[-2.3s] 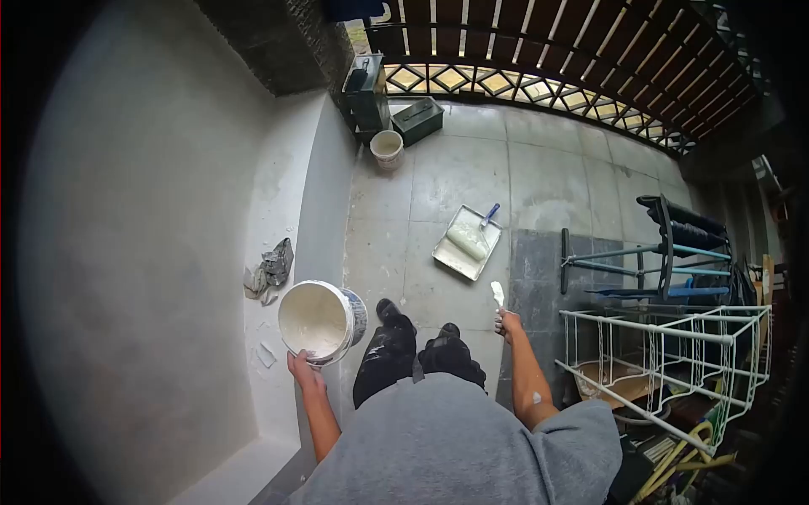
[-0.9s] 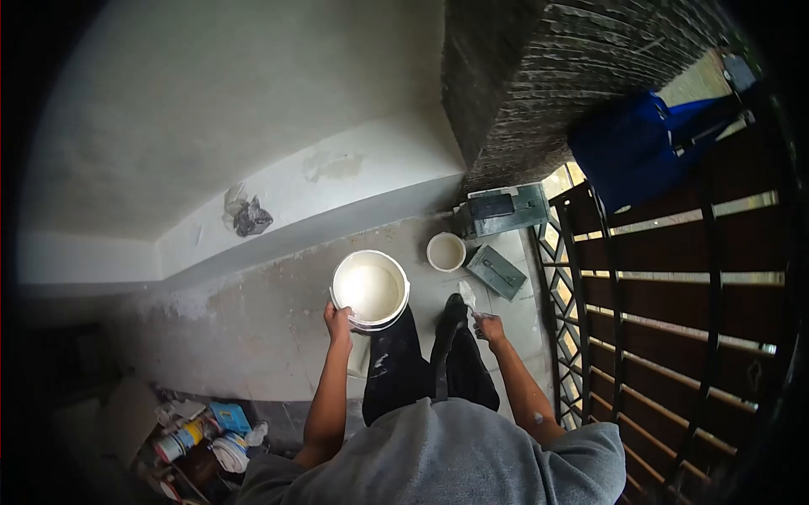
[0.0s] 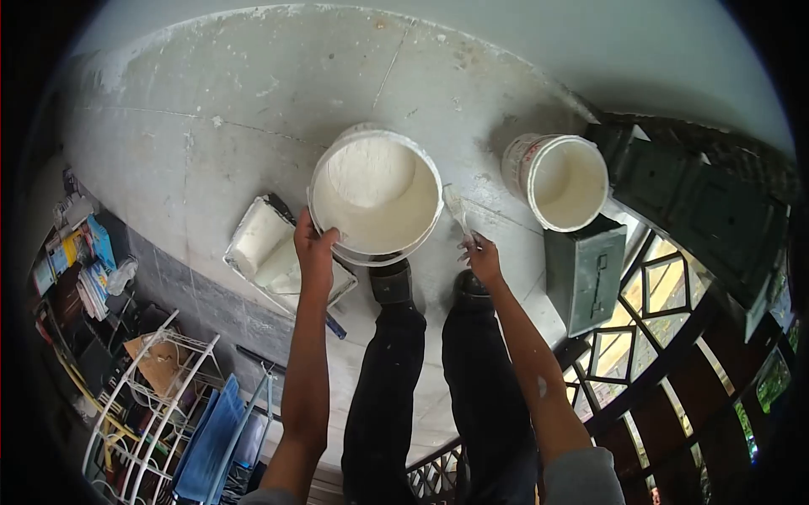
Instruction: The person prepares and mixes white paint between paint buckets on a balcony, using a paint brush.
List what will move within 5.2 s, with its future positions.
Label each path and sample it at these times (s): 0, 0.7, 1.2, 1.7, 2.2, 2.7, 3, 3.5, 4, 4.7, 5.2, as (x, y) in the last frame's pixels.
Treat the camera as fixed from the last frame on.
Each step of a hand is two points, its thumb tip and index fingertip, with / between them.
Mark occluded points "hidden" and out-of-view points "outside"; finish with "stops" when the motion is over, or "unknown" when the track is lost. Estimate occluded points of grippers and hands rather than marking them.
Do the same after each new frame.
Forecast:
white paint bucket with wire handle: (375, 196) (438, 129) (440, 126) (440, 126) (440, 126) (440, 126) (440, 126) (433, 149) (443, 174) (449, 190) (450, 189)
paint-covered brush: (460, 218) (453, 210) (453, 210) (453, 210) (453, 210) (482, 233) (579, 215) (568, 184) (590, 202) (448, 208) (440, 204)
left hand: (335, 231)/(329, 204) (397, 149)/(398, 127) (419, 190)/(430, 200) (520, 209)/(512, 205) (436, 238)/(428, 239) (367, 127)/(368, 114) (396, 121)/(391, 91) (386, 163)/(375, 127) (398, 182)/(393, 146) (397, 180)/(405, 162) (395, 178)/(405, 160)
right hand: (466, 238)/(463, 237) (536, 236)/(561, 237) (606, 212)/(612, 207) (609, 207)/(605, 208) (459, 237)/(472, 227) (495, 258)/(494, 258) (588, 242)/(592, 237) (575, 184)/(577, 178) (612, 217)/(610, 209) (462, 215)/(465, 208) (454, 206)/(454, 198)

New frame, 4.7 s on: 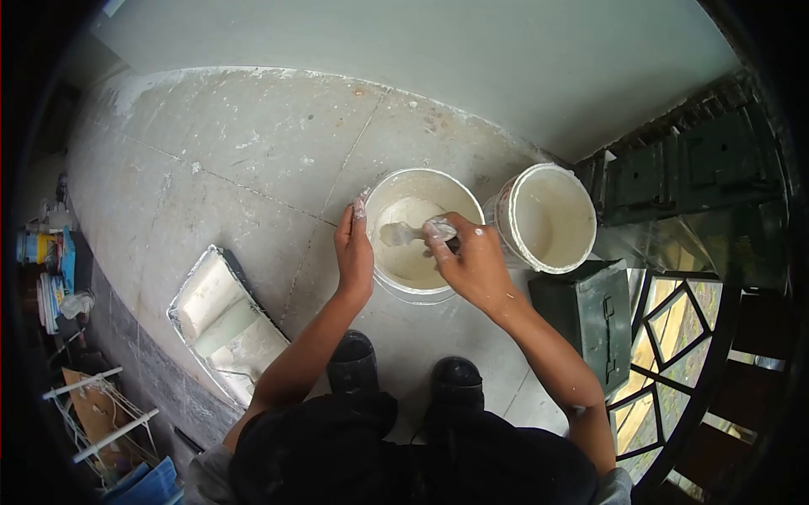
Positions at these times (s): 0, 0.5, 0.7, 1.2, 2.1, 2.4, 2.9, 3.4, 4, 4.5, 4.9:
white paint bucket with wire handle: (418, 234) (420, 234) (418, 235) (422, 236) (419, 237) (422, 237) (422, 235) (424, 238) (440, 276) (439, 280) (440, 272)
paint-covered brush: (416, 234) (407, 238) (426, 219) (416, 227) (402, 232) (516, 212) (534, 214) (575, 212) (423, 299) (428, 303) (567, 263)
left hand: (357, 205)/(369, 195) (355, 205)/(368, 196) (364, 203)/(370, 193) (364, 202)/(369, 191) (365, 201)/(368, 190) (368, 204)/(370, 192) (369, 204)/(368, 190) (374, 218)/(374, 198) (385, 266)/(384, 240) (387, 276)/(384, 247) (387, 265)/(383, 239)
right hand: (433, 235)/(438, 233) (424, 233)/(424, 231) (443, 237)/(444, 225) (437, 236)/(439, 229) (437, 246)/(421, 229) (556, 248)/(552, 224) (548, 223)/(543, 220) (604, 226)/(599, 218) (452, 309)/(450, 303) (457, 316)/(454, 303) (598, 286)/(601, 271)

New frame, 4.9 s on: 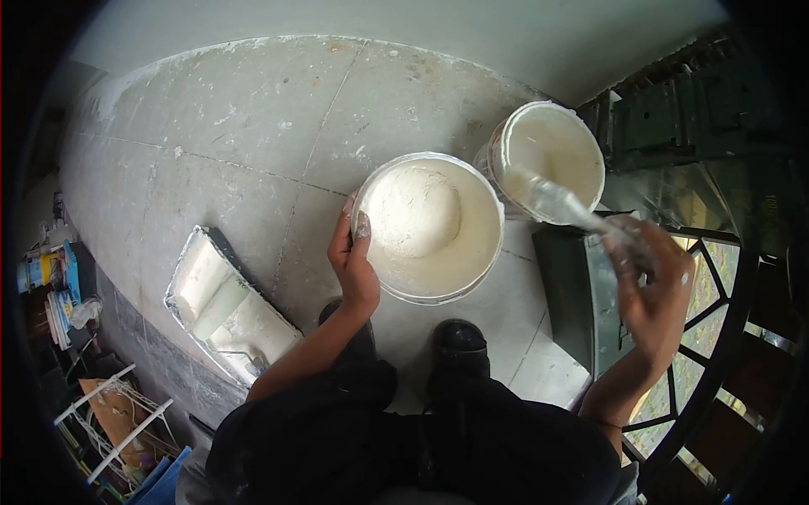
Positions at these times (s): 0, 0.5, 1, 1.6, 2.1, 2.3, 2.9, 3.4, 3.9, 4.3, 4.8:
paint-covered brush: (571, 211) (541, 165) (555, 191) (529, 211) (548, 191) (577, 164) (582, 161) (519, 220) (526, 202) (552, 167) (531, 165)
left hand: (362, 224)/(358, 194) (359, 220)/(357, 193) (362, 208)/(359, 188) stops
right hand: (612, 240)/(614, 222) (557, 171)/(556, 166) (620, 208)/(618, 179) (590, 231)/(586, 200) (598, 204)/(596, 185) (603, 171)/(605, 168) (624, 176)/(617, 159) (573, 239)/(563, 208) (577, 220)/(573, 194) (569, 167)/(572, 162) (532, 169)/(540, 163)

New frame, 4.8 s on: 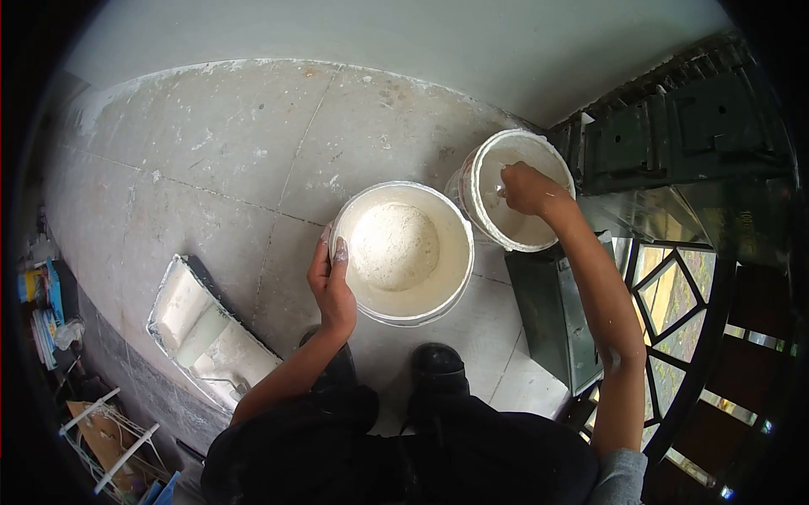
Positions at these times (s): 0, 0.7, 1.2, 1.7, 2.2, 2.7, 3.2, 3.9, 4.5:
paint-covered brush: (502, 192) (560, 176) (517, 251) (509, 245) (476, 247) (470, 255) (467, 236) (508, 226) (506, 230)
left hand: (339, 244)/(337, 223) (341, 245)/(337, 224) (342, 246)/(338, 224) (347, 247)/(334, 225) (423, 285)/(396, 228) (413, 266)/(412, 240) (401, 244)/(410, 237) (412, 255)/(399, 203) (316, 202)/(388, 200)
right hand: (503, 196)/(511, 189) (606, 188)/(612, 160) (588, 286)/(588, 230) (582, 260)/(589, 214) (531, 244)/(533, 228) (523, 257)/(525, 230) (524, 231)/(521, 200) (559, 227)/(558, 214) (554, 233)/(565, 216)

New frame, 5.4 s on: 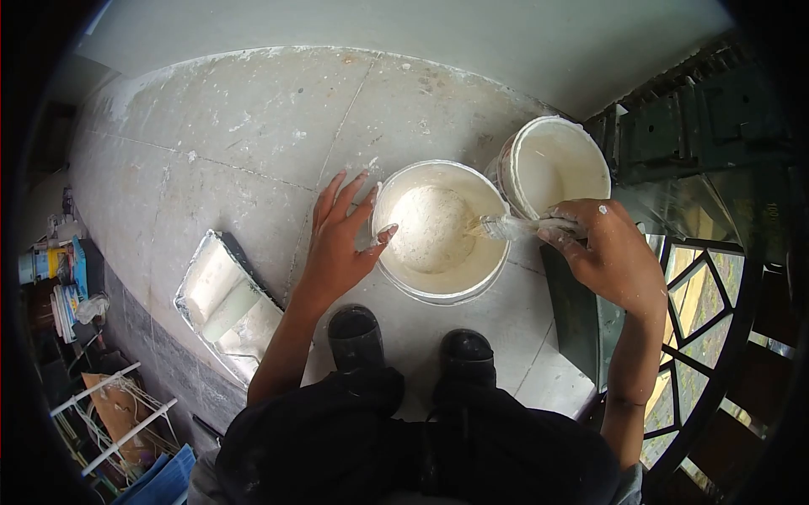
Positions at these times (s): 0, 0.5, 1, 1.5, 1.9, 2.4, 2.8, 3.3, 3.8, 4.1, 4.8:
paint-covered brush: (521, 227) (528, 226) (500, 236) (437, 216) (425, 208) (417, 199) (404, 209) (387, 222) (380, 226) (381, 223) (384, 219)
white bucket with red label: (555, 170) (555, 170) (555, 170) (556, 176) (554, 176) (549, 173) (551, 169) (551, 175) (546, 177) (544, 179) (531, 182)
left hand: (386, 230)/(375, 193) (379, 235)/(367, 229) (478, 261)/(492, 233) (436, 237)/(433, 218) (430, 227)/(428, 206) (424, 213)/(420, 198) (410, 219)/(406, 205) (401, 231)/(389, 214) (391, 234)/(382, 219) (394, 231)/(382, 224) (388, 232)/(380, 221)
right hand: (560, 238)/(562, 215) (569, 239)/(574, 214) (510, 247)/(520, 235) (594, 200)/(606, 208) (595, 194)/(610, 196) (590, 188)/(598, 186) (599, 185)/(605, 174) (608, 189)/(618, 178) (603, 196)/(618, 181) (601, 197)/(616, 184) (590, 207)/(612, 189)

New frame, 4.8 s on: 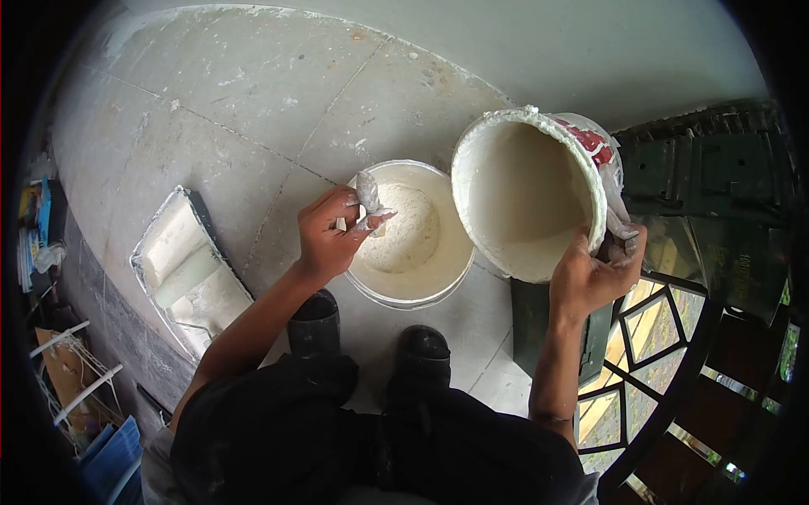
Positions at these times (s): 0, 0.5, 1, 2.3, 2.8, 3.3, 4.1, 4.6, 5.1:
white paint bucket with wire handle: (407, 234) (407, 234) (407, 234) (407, 234) (407, 234) (407, 234) (407, 234) (414, 231) (396, 222)
paint-covered brush: (372, 202) (372, 202) (372, 200) (371, 201) (372, 201) (371, 200) (418, 210) (395, 254) (385, 249)
white bucket with red label: (533, 193) (534, 196) (534, 193) (534, 195) (538, 194) (527, 200) (490, 185) stops
left hand: (373, 217)/(368, 204) (374, 216)/(368, 204) (374, 216)/(367, 205) (373, 215)/(367, 203) (381, 216)/(365, 213) (380, 214)/(366, 211) (385, 219)/(387, 165) (361, 191)/(372, 163) (327, 197)/(328, 167)
right hand: (584, 228)/(607, 215) (581, 235)/(603, 224) (592, 221)/(607, 208) (579, 235)/(603, 229) (587, 217)/(599, 208) (564, 216)/(577, 211) (441, 227)/(433, 196) (417, 252)/(421, 252) (406, 247)/(411, 252)

